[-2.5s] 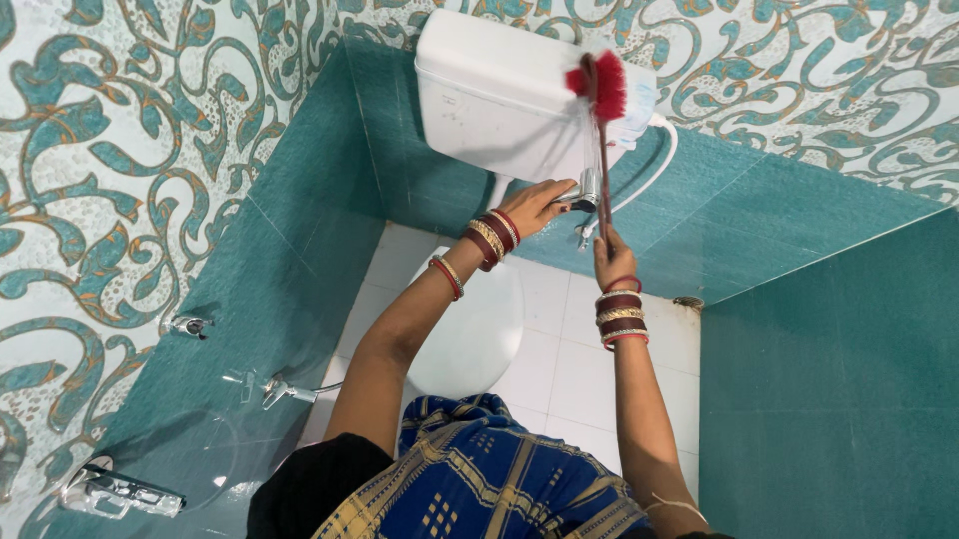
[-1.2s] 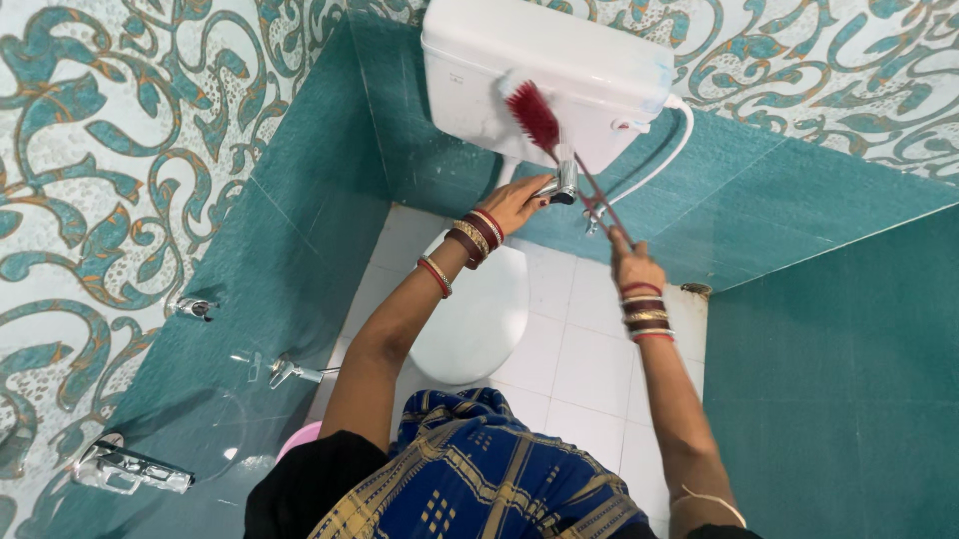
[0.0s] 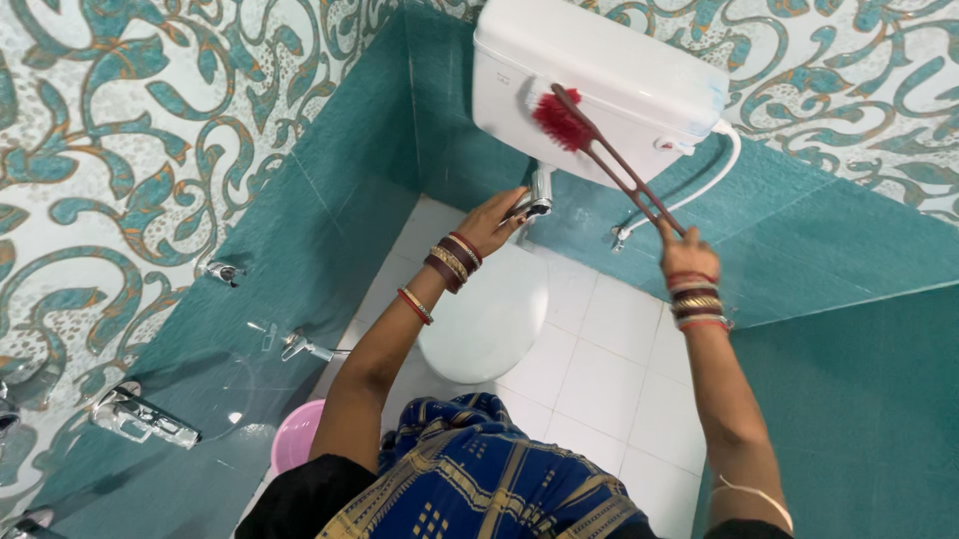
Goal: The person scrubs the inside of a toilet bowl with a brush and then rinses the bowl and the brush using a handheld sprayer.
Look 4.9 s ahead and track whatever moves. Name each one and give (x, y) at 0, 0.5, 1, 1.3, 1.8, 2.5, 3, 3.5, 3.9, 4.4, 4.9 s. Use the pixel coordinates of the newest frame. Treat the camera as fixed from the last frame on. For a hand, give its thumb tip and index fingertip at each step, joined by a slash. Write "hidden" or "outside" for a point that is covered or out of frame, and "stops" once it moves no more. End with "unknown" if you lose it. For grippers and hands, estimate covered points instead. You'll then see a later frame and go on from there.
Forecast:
red toilet brush: (599, 150) (563, 140) (471, 116) (498, 133) (585, 174) (577, 150) (716, 194) (742, 182) (736, 141) (739, 211) (671, 216)
chrome handheld sprayer: (536, 198) (467, 193) (422, 212) (417, 215) (475, 214) (507, 213) (519, 214) (581, 223) (575, 223) (566, 229) (570, 229)
left hand: (522, 220)/(522, 187) (454, 216)/(452, 184) (417, 233)/(410, 201) (410, 236)/(401, 205) (466, 233)/(461, 201) (498, 236)/(494, 204) (509, 232)/(506, 200) (563, 243)/(569, 209) (558, 246)/(563, 213) stops
right hand: (675, 242)/(659, 218) (644, 229)/(629, 204) (545, 194)/(529, 171) (573, 207)/(556, 184) (655, 260)/(641, 237) (636, 249)/(635, 226) (713, 319)/(727, 296) (708, 290)/(723, 276) (707, 242)/(723, 229) (687, 311)/(702, 301) (645, 324)/(657, 308)

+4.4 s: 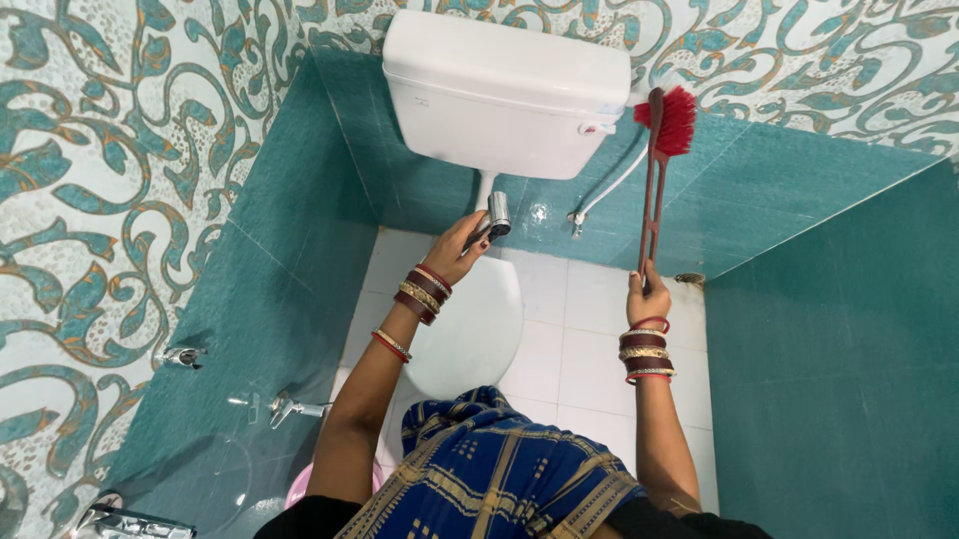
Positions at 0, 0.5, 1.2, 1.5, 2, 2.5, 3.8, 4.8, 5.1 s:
red toilet brush: (658, 168) (598, 187) (623, 184) (622, 193) (627, 191) (625, 198) (583, 223) (551, 162) (622, 119)
right hand: (635, 273)/(647, 260) (599, 295)/(607, 277) (602, 286)/(613, 270) (606, 290)/(617, 276) (612, 288)/(624, 274) (608, 287)/(619, 273) (589, 298)/(596, 282) (573, 270)/(579, 252) (629, 223)/(637, 211)

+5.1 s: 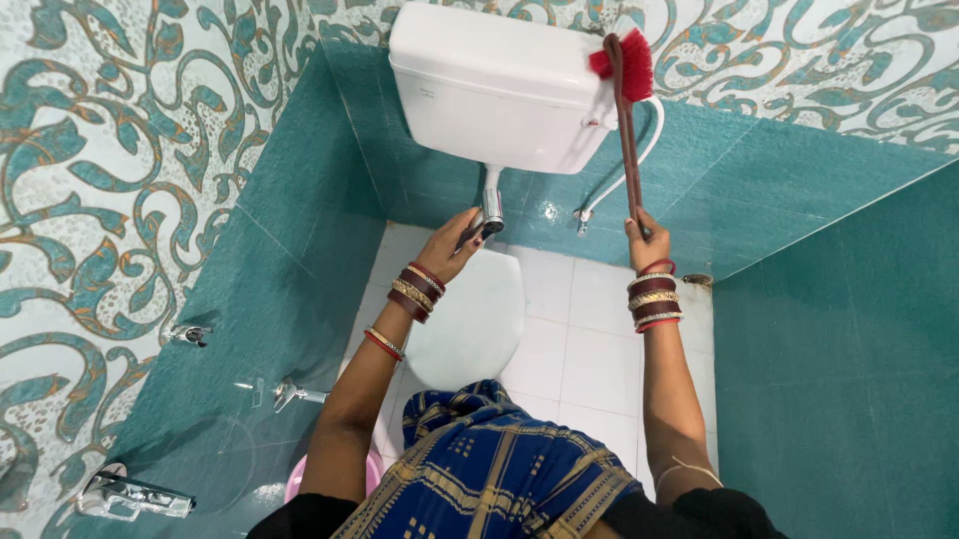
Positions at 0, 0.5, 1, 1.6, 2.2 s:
red toilet brush: (625, 114) (633, 106) (418, 55) (558, 81) (586, 121)
chrome handheld sprayer: (490, 219) (475, 216) (385, 230) (415, 205) (518, 153)
left hand: (479, 236)/(476, 205) (466, 239)/(462, 206) (381, 252)/(368, 223) (407, 231)/(400, 200) (506, 170)/(506, 146)
right hand: (629, 219)/(638, 207) (623, 215)/(633, 203) (453, 148)/(461, 133) (565, 188)/(573, 175) (596, 239)/(605, 220)

